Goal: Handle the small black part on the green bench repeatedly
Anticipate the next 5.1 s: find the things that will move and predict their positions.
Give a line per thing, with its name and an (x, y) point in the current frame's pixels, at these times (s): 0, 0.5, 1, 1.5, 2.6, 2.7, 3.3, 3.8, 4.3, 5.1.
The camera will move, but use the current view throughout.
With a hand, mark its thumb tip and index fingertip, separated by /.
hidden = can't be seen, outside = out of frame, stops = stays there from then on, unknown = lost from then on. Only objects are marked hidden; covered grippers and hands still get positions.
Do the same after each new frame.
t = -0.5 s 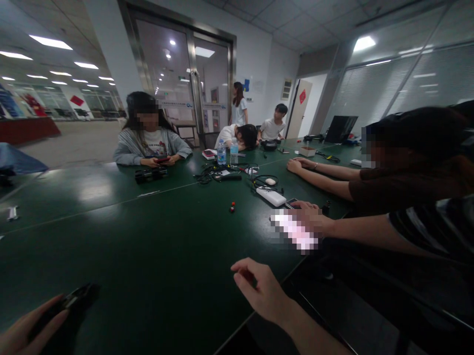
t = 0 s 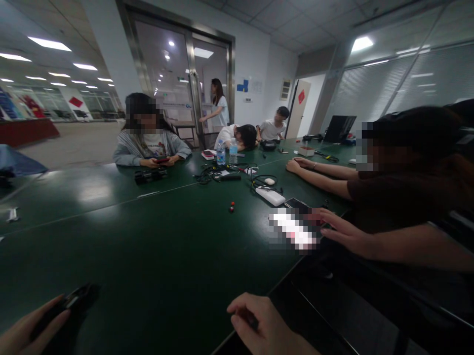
small black plastic part: hidden hidden (152, 264) (159, 258) (153, 266) (154, 266) (160, 261) stops
right hand: (233, 319)/(226, 315) (186, 270)/(181, 262) (179, 249)/(166, 241) (171, 257)/(157, 251) (163, 269)/(157, 257) (163, 269)/(157, 256) (168, 261)/(158, 254) (172, 258)/(159, 253) stops

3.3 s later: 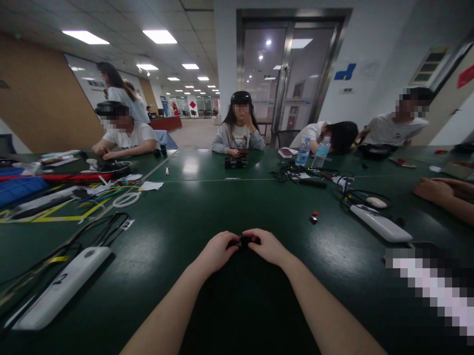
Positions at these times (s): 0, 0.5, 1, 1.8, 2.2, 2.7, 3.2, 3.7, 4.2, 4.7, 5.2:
tiny thin dark insert: hidden hidden hidden hidden hidden hidden (247, 229) (267, 216) stops
left hand: (236, 247)/(241, 242) (237, 245)/(241, 241) (238, 244)/(241, 242) (237, 241)/(240, 240) (237, 248)/(241, 238) (233, 247)/(238, 236) (233, 247)/(238, 236) (236, 241)/(240, 230) stops
right hand: (250, 245)/(242, 234) (253, 244)/(243, 234) (254, 244)/(243, 233) (254, 244)/(243, 234) (249, 239)/(242, 235) (242, 249)/(239, 241) (248, 234)/(246, 228) (268, 217)/(267, 214) stops

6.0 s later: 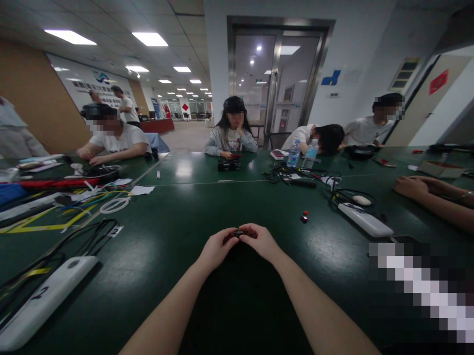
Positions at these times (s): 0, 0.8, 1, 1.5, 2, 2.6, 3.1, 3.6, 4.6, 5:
small black plastic part: (238, 238) (238, 239) (215, 236) (137, 245) stops
left hand: (236, 239)/(238, 230) (233, 239)/(236, 235) (210, 237)/(212, 233) (131, 244)/(132, 244) (134, 247)/(134, 245) (135, 247)/(135, 246) (135, 249)/(135, 248) (134, 249)/(135, 248) (134, 252)/(140, 244) (134, 250)/(136, 245)
right hand: (240, 238)/(238, 229) (251, 230)/(246, 226) stops

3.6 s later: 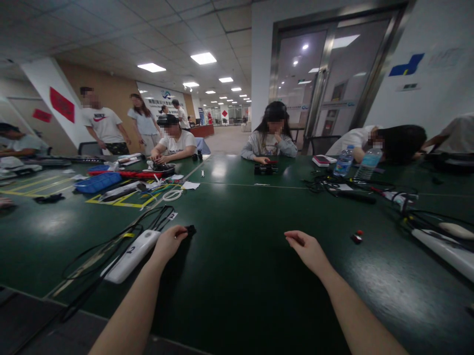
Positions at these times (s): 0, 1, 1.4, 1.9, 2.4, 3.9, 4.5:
small black plastic part: (190, 231) (190, 231) (190, 231) (190, 230) (207, 232) (283, 240) (284, 245)
left hand: (186, 234)/(186, 233) (186, 235)/(189, 230) (186, 234)/(187, 230) (186, 231)/(186, 233) (204, 237)/(205, 228) (276, 248)/(283, 233) (275, 249)/(282, 233)
right hand: (289, 240)/(284, 235) (289, 240)/(284, 234) (289, 240)/(284, 234) (290, 240)/(285, 235) (293, 239)/(287, 233) (291, 240)/(288, 233) (314, 227)/(312, 225)

